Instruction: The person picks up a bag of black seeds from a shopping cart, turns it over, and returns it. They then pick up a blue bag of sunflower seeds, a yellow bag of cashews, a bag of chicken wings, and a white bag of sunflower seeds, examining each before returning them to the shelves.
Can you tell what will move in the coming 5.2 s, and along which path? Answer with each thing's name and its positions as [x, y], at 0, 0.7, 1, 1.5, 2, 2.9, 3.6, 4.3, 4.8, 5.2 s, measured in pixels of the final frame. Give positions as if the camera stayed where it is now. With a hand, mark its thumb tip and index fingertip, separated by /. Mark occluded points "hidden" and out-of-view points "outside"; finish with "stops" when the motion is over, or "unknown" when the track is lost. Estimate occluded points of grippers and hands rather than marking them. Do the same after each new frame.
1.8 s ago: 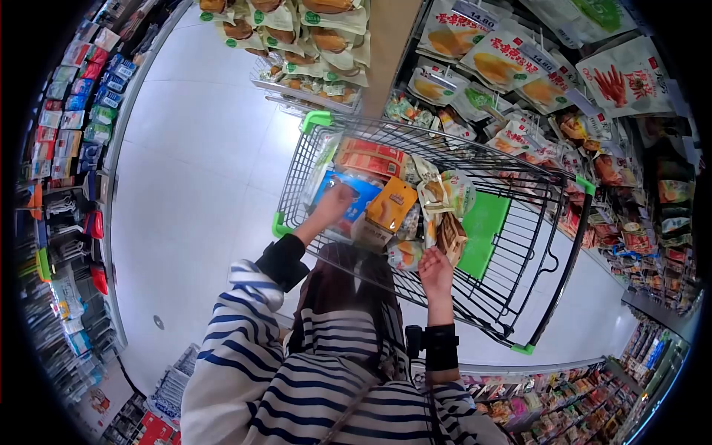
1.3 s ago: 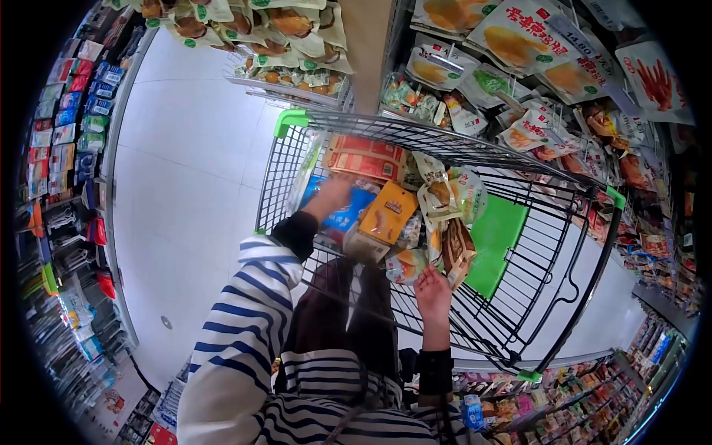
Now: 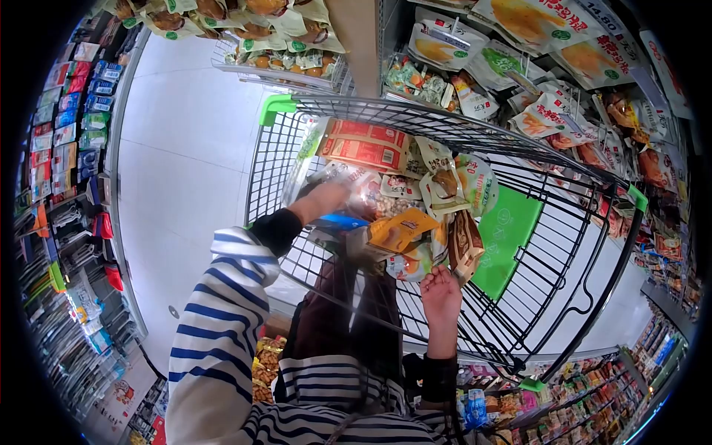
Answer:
clear bag of black seeds: hidden [323, 199] [323, 200] outside outside outside hidden [483, 441] outside [441, 433]
blue bag of sunflower seeds: [337, 222] [320, 216] stops
left hand: [341, 201]/[347, 198] [332, 178]/[333, 176] [310, 198]/[322, 188] outside unknown
right hand: [447, 274]/[442, 268] [460, 277]/[455, 270] [477, 279]/[471, 271] [461, 374]/[505, 324] [455, 440]/[473, 407] outside/[467, 421] outside outside/[510, 429] outside/[505, 426] outside/[491, 412]

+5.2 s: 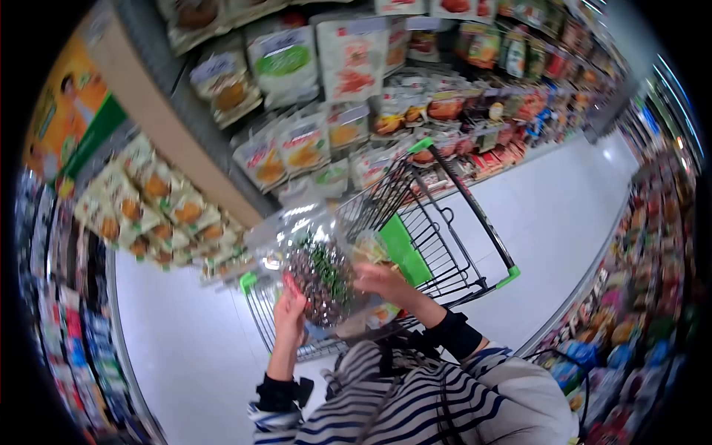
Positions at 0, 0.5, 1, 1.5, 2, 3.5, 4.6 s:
clear bag of black seeds: [308, 267] [376, 260] [472, 268] [589, 284] [621, 285] [637, 170] [612, 118]
left hand: [303, 298]/[301, 279] [358, 289]/[354, 266] [453, 300]/[452, 278] [578, 304]/[579, 295] [617, 291]/[615, 285] [636, 171]/[634, 171] [612, 121]/[610, 119]
right hand: [356, 285]/[353, 268] [405, 290]/[399, 272] [489, 305]/[483, 288] [588, 312]/[585, 300] [617, 309]/[615, 301] [640, 183]/[637, 180] [617, 128]/[613, 125]

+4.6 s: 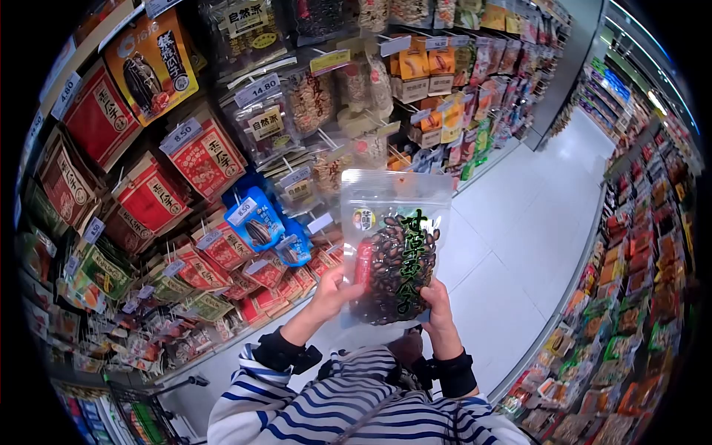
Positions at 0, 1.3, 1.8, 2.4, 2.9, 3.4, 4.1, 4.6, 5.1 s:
clear bag of black seeds: [393, 249] [395, 141] [375, 47] [366, 15] [355, 11] [357, 12] outside stops
left hand: [362, 289]/[367, 270] [396, 164]/[387, 155] [304, 17]/[291, 11] [310, 2]/[296, 8] [297, 1]/[291, 7] outside outside outside outside
right hand: [420, 289]/[407, 272] [417, 152]/[405, 148] [404, 51]/[391, 51] [394, 13]/[383, 15] [386, 11]/[375, 10] [387, 12]/[376, 12] outside stops

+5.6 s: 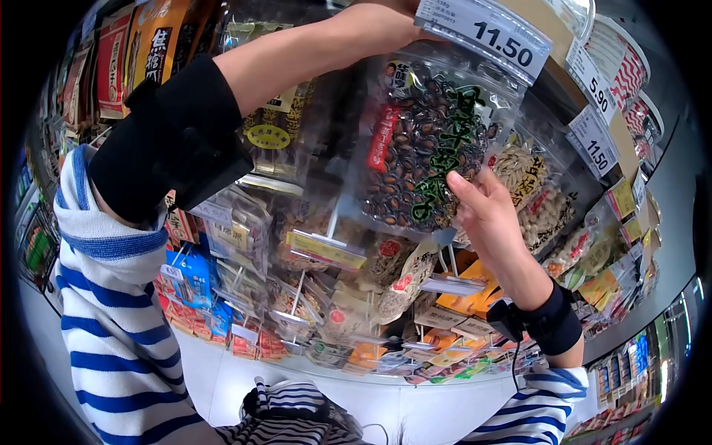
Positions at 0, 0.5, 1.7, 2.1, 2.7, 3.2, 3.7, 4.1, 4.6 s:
clear bag of black seeds: [428, 136] [410, 123] [406, 129] [406, 129] [406, 129] [406, 129] [406, 129] [406, 129] hidden
left hand: [447, 31]/[440, 29] [456, 28]/[449, 10] [412, 106]/[437, 41] [247, 185]/[257, 136] [216, 291]/[216, 269] [227, 369]/[218, 347] outside/[185, 441] unknown
right hand: [455, 177]/[452, 177] [430, 162]/[422, 153] [475, 208]/[450, 203] [527, 314]/[491, 270] [448, 372]/[430, 346] [464, 401]/[450, 386] [398, 419]/[381, 411] outside/[274, 440] unknown

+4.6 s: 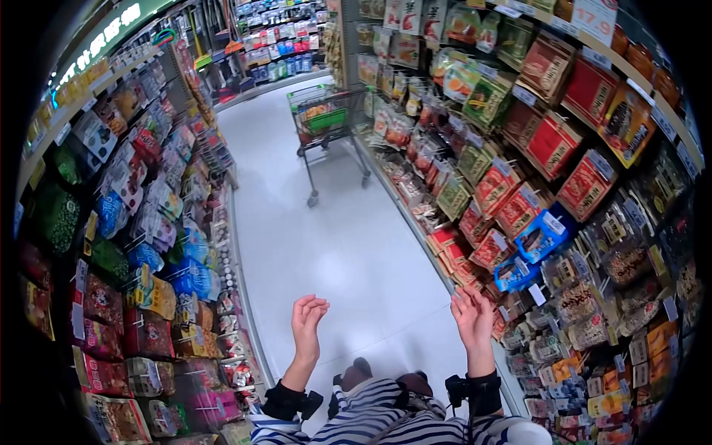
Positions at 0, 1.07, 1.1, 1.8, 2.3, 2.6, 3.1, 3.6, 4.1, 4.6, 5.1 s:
left hand: [317, 308]/[314, 297] [193, 207]/[193, 206] [192, 204]/[192, 202] [185, 145]/[186, 146] [209, 112]/[210, 113] [226, 93]/[227, 94] [255, 80]/[256, 81] [272, 72]/[274, 74] [290, 76]/[292, 78] [300, 84]/[302, 84] [306, 98]/[310, 99]
right hand: [479, 295]/[467, 289] [277, 159]/[270, 160] [275, 155]/[268, 157] [248, 114]/[244, 116] [259, 98]/[256, 99] [271, 85]/[269, 86] [292, 82]/[290, 83] [299, 83]/[300, 85] [308, 87]/[309, 89] [315, 91]/[315, 93] [311, 96]/[311, 97]

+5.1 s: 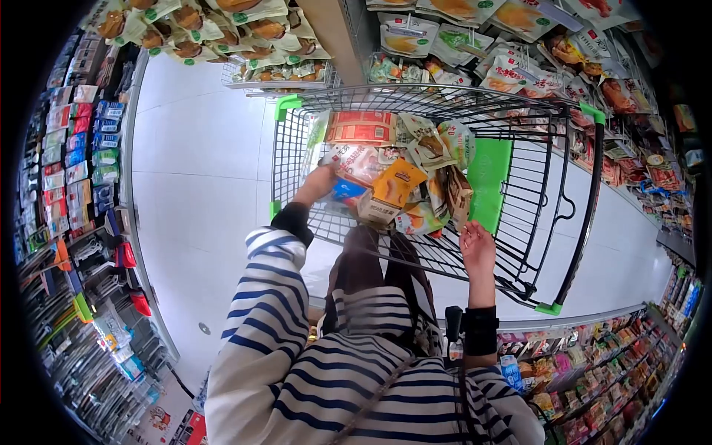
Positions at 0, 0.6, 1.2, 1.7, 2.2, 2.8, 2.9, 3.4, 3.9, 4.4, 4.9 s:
blue bag of sunflower seeds: [346, 190] [347, 188] [393, 190] [424, 201] [431, 198] [474, 244] [481, 256] [507, 296] [544, 341] [552, 388] [552, 402]
left hand: [335, 180]/[338, 169] [328, 181]/[333, 174] [350, 152]/[351, 141] [385, 158]/[395, 141] [401, 152]/[409, 142] [491, 230]/[497, 226] [503, 243]/[509, 239] [544, 311]/[555, 300] [545, 379]/[555, 370] [545, 417]/[548, 411] [554, 419]/[555, 415]
right hand: [481, 227]/[473, 221] [470, 222]/[463, 217] [463, 232]/[457, 205] [473, 254]/[453, 232] [444, 274]/[448, 242] [465, 325]/[478, 292] [467, 333]/[482, 302] [481, 357]/[495, 333] [520, 396]/[532, 378] [528, 419]/[537, 406] [535, 426]/[544, 415]

